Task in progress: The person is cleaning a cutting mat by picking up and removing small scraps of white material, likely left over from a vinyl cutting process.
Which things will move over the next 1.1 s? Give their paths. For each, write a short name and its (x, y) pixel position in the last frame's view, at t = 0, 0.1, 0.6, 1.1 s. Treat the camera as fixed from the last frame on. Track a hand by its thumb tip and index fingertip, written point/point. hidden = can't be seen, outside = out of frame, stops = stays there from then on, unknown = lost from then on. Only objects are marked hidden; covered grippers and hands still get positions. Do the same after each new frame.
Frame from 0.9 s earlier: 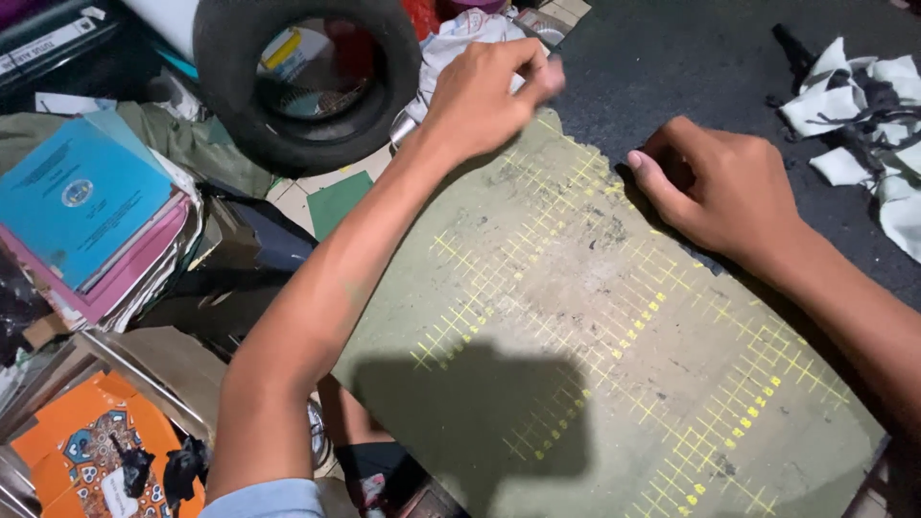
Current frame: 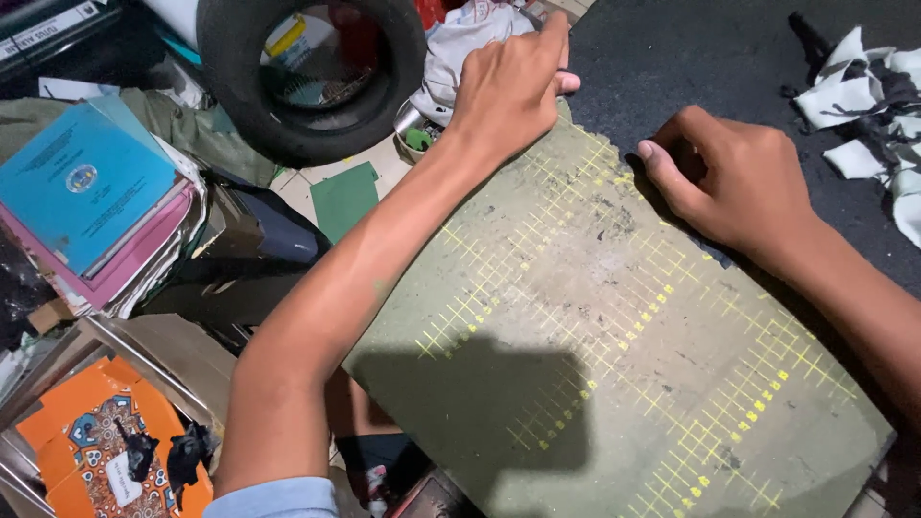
left hand: (532, 73)/(552, 60) (532, 69)/(554, 62) (550, 24)/(525, 30) (552, 19)/(512, 75)

